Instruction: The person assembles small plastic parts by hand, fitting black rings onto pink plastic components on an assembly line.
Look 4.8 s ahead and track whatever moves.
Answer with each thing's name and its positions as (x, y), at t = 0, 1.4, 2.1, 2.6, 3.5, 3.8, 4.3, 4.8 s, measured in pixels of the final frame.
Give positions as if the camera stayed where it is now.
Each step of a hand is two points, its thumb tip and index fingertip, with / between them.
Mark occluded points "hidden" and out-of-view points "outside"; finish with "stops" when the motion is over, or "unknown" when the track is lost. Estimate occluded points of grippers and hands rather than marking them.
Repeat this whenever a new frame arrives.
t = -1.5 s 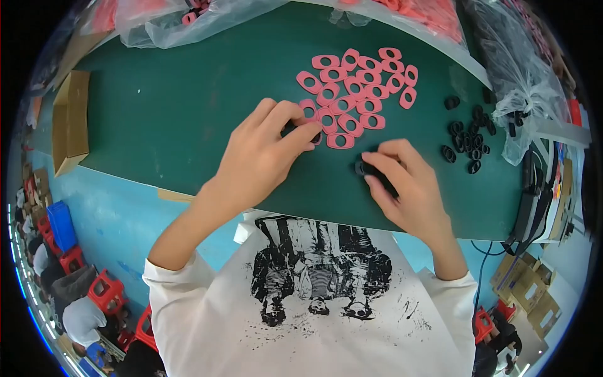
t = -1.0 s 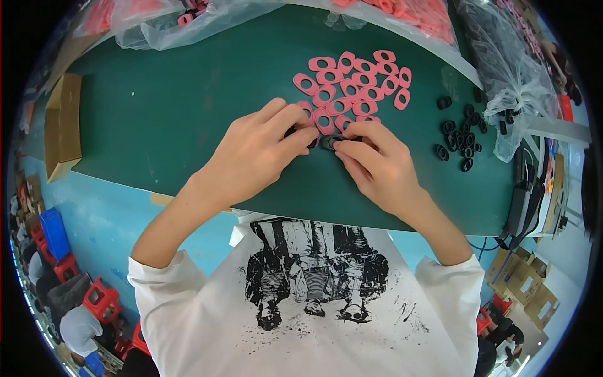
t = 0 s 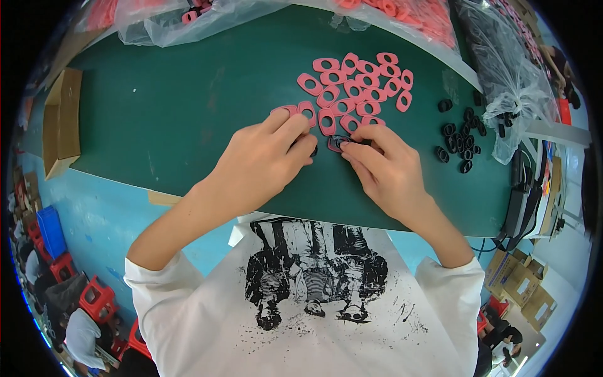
black oval ring: (338, 143) (347, 172) stops
black oval ring: (312, 151) (286, 168) stops
black oval ring: hidden (431, 158) (401, 164) (404, 167) (379, 141) (376, 140) (379, 143) (378, 138)
black oval ring: hidden hidden hidden hidden (336, 108) (322, 104) (311, 116) (312, 121)
left hand: (301, 159)/(306, 143) (318, 123)/(325, 114) (358, 135)/(364, 126) (427, 135)/(439, 126) (328, 115)/(349, 91) (313, 115)/(328, 95) (300, 127)/(319, 107) (304, 129)/(324, 104)
right hand: (350, 154)/(347, 146) (427, 168)/(433, 158) (389, 178)/(395, 149) (395, 188)/(393, 172) (376, 154)/(381, 145) (380, 152)/(381, 144) (387, 152)/(387, 143) (376, 149)/(381, 139)

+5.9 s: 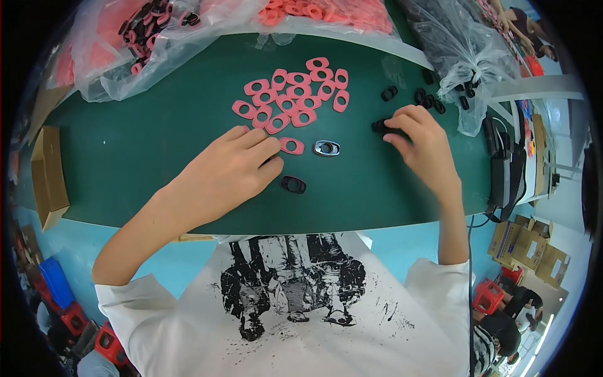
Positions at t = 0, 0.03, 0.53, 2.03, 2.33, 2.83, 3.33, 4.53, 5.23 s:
black oval ring: (382, 126) (378, 129) (363, 139) (287, 147) stops
black oval ring: hidden hidden hidden hidden hidden hidden (220, 109) (198, 136) (183, 156)
black oval ring: hidden hidden hidden hidden hidden hidden hidden (382, 127) (370, 133)
left hand: (256, 175)/(268, 163) (255, 176)/(268, 163) (258, 180)/(268, 170) (251, 183)/(259, 173) (254, 180)/(262, 166) (387, 96)/(385, 84) (216, 114)/(237, 104) (196, 160)/(206, 150) (186, 173)/(188, 164)
right hand: (392, 135)/(393, 120) (390, 137)/(391, 122) (366, 151)/(363, 129) (298, 157)/(299, 151) (295, 156)/(290, 139) (371, 150)/(374, 140) (391, 137)/(391, 129) (383, 135)/(382, 117) (374, 146)/(364, 120)

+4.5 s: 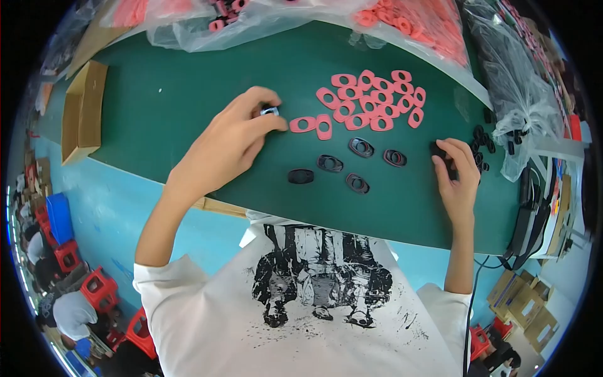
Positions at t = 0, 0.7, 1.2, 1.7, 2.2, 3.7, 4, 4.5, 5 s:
black oval ring: (395, 158) (395, 158) (395, 158) (395, 158) (395, 158) (395, 158) (386, 155) (358, 141) (354, 176)
black oval ring: (361, 147) (361, 147) (361, 147) (361, 147) (361, 147) (361, 147) (361, 147) (356, 144) (352, 177)
black oval ring: (269, 111) (248, 127) (269, 121) (303, 123) (298, 122) (276, 155) (298, 174) (328, 163) hidden
black oval ring: (438, 151) (427, 153) (424, 148) (323, 126) (325, 124) (428, 171) (391, 153) (362, 133) (358, 172)
pink oval plate: (323, 126) (323, 126) (323, 126) (321, 127) (320, 128) (421, 169) (385, 153) (358, 137) hidden
left hand: (260, 134)/(275, 127) (244, 145)/(252, 136) (266, 134)/(271, 109) (292, 134)/(301, 117) (293, 133)/(298, 118) (275, 164)/(278, 144) (293, 186)/(298, 163) (314, 174)/(325, 155) (327, 171)/(348, 153)
right hand: (436, 158)/(440, 141) (426, 166)/(425, 140) (420, 165)/(419, 132) (331, 141)/(326, 126) (333, 142)/(333, 132) (417, 177)/(424, 170) (395, 165)/(396, 156) (363, 152)/(367, 138) (358, 189)/(363, 178)

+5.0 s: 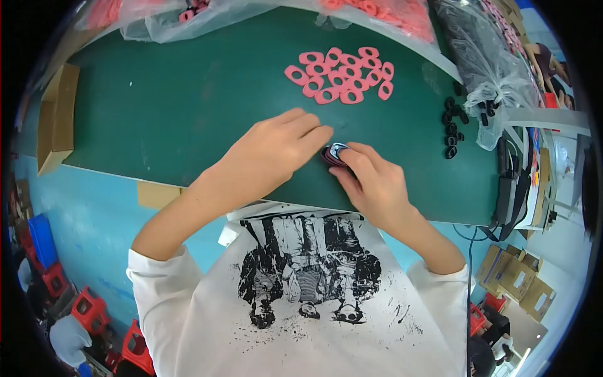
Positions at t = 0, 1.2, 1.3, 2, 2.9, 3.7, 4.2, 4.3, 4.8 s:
black oval ring: hidden hidden hidden hidden (444, 160) (380, 142) (352, 99) (350, 97) (347, 104)
black oval ring: hidden hidden hidden hidden hidden (338, 159) (307, 140) (306, 139) (331, 102)
clear bag of assembled parts: (193, 17) outside outside outside outside stops
left hand: (306, 151)/(327, 131) outside outside outside (431, 128)/(436, 122) (324, 173)/(338, 161) (301, 153)/(305, 129) (301, 152)/(306, 127) (322, 114)/(325, 96)
right hand: (338, 169)/(343, 156) outside outside outside (431, 164)/(441, 154) (379, 153)/(381, 135) (367, 113)/(360, 103) (366, 111)/(360, 103) (361, 118)/(357, 110)

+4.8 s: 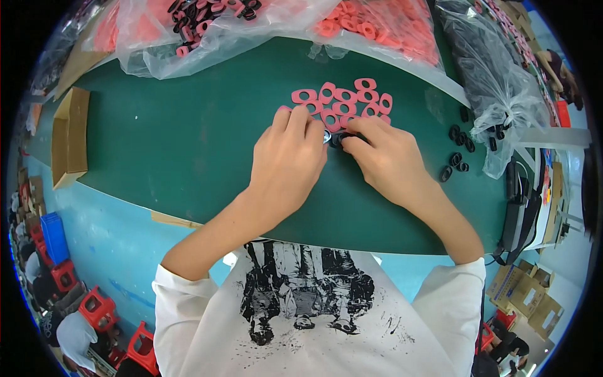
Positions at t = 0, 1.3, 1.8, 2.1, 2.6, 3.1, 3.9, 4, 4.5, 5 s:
black oval ring: (339, 140) (359, 145) (344, 152) (348, 146) stops
black oval ring: (325, 137) (324, 184) (310, 193) (312, 196) (311, 193) (302, 186) (308, 189) (308, 189) (309, 190) (301, 188)
black oval ring: hidden hidden hidden hidden hidden (426, 163) (385, 125) (385, 125) (390, 128) (382, 127)
left hand: (316, 148)/(317, 131) (320, 198)/(320, 176) (307, 205)/(306, 182) (309, 207)/(310, 185) (304, 204)/(308, 185) (299, 200)/(314, 177) (304, 200)/(309, 177) (303, 200)/(308, 177) (305, 201)/(308, 181) (298, 199)/(300, 178)
right hand: (357, 150)/(351, 143) (364, 156)/(361, 150) (357, 163)/(353, 156) (358, 158)/(358, 148) (360, 165)/(361, 152) (426, 166)/(426, 153) (390, 123)/(394, 115) (389, 126)/(394, 117) (387, 138)/(391, 118) (388, 135)/(382, 115)

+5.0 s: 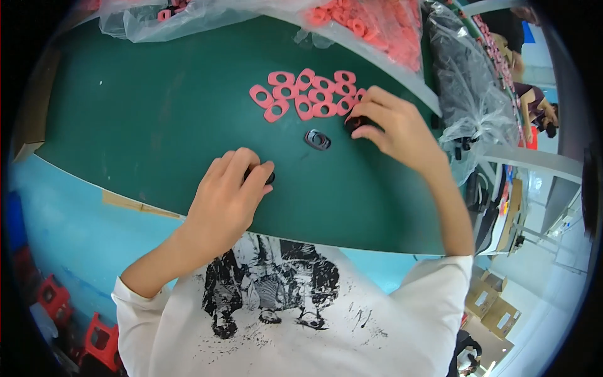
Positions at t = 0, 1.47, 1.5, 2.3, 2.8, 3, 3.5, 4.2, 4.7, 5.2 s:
black oval ring: (318, 139) hidden hidden hidden (333, 157) (326, 177) hidden hidden hidden hidden
black oval ring: (268, 176) hidden hidden hidden (326, 154) (319, 172) hidden hidden hidden hidden
black oval ring: (355, 123) (347, 137) (347, 143) (347, 161) (349, 165) (338, 190) hidden hidden hidden hidden
black oval ring: hidden hidden hidden hidden hidden hidden hidden (415, 185) (367, 146) (372, 143)
black oval ring: hidden hidden hidden hidden hidden hidden hidden hidden (320, 176) (317, 164)
left hand: (263, 187)/(268, 165) (305, 153)/(326, 139) (303, 152)/(323, 139) (295, 164)/(320, 150) (329, 173)/(343, 147) (320, 189)/(342, 146) (269, 132)/(309, 76) (400, 172)/(410, 167) (311, 169)/(323, 166) (308, 178)/(323, 166)
right hand: (360, 132)/(357, 112) (345, 148)/(353, 133) (345, 154)/(353, 139) (341, 171)/(353, 154) (336, 184)/(354, 162) (323, 204)/(342, 159) (296, 184)/(300, 133) (409, 188)/(414, 179) (371, 139)/(371, 130) (375, 157)/(373, 131)

